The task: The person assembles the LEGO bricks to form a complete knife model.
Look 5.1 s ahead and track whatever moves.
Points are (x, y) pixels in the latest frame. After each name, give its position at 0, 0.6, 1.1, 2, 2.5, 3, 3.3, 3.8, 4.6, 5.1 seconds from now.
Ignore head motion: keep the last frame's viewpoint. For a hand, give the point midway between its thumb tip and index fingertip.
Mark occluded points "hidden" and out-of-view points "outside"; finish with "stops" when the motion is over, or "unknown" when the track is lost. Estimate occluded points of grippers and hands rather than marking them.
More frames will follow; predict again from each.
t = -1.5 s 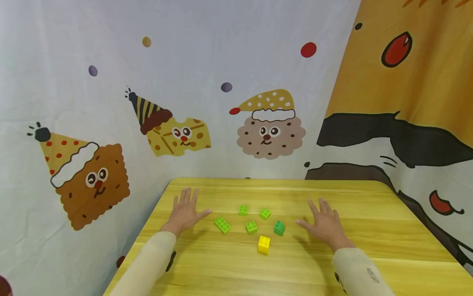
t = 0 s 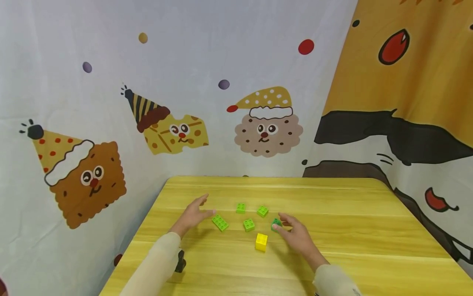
long lime green brick: (220, 223) (220, 223) (220, 223) (220, 223) (220, 222) (221, 223) (224, 223) (223, 219) (229, 211) (241, 212)
left hand: (212, 203) (214, 208) (215, 211) (219, 217) (219, 219) (221, 222) (221, 224) (220, 222) (226, 214) (238, 214)
right hand: (277, 220) (271, 235) (266, 241) stops

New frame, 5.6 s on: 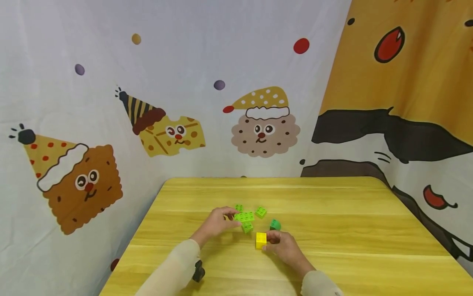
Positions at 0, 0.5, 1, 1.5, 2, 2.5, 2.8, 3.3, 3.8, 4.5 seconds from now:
long lime green brick: (244, 217) (251, 222) (256, 228) (260, 233) stops
left hand: (242, 219) (250, 224) (256, 231) (258, 236) (260, 239) (260, 239) (260, 239) (260, 240) (258, 238) (243, 223)

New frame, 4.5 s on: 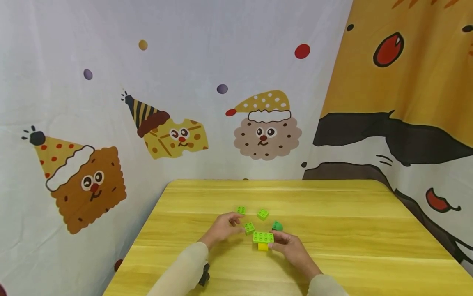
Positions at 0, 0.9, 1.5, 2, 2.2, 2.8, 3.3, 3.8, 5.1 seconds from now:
small lime green square brick: (249, 227) (249, 227) (248, 226) (245, 224) (245, 223) (244, 216) (247, 214) (254, 216) (260, 227)
left hand: (245, 224) (249, 229) (249, 229) (246, 228) (246, 227) (245, 218) (247, 217) (254, 219) (261, 230)

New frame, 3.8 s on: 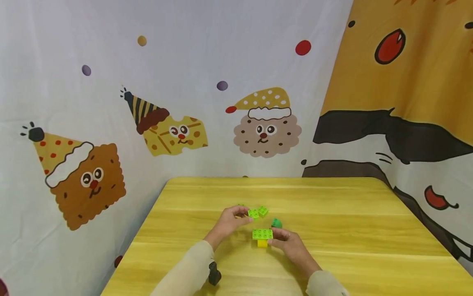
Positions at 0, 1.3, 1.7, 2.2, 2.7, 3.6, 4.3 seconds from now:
small lime green square brick: (253, 214) (260, 224) (261, 227) stops
left hand: (253, 216) (260, 227) (262, 230) stops

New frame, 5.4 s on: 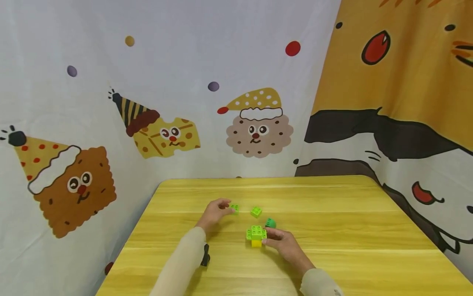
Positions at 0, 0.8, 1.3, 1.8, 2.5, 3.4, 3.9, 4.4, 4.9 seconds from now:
small lime green square brick: (234, 208) (234, 208) (234, 210) (235, 209) (237, 206) (246, 206) (251, 216) (255, 224) (256, 226)
left hand: (234, 206) (234, 208) (234, 210) (234, 210) (237, 207) (247, 208) (253, 218) (256, 226) (258, 229)

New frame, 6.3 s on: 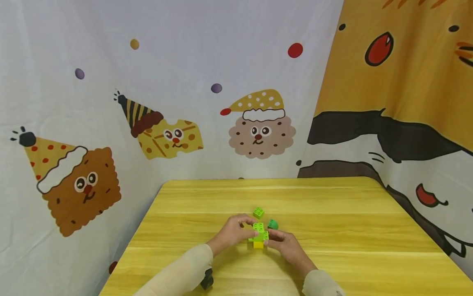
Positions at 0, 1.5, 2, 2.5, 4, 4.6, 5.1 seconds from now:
left hand: (260, 231) (260, 229) (252, 216) (249, 211) (260, 211) (260, 215) (256, 215)

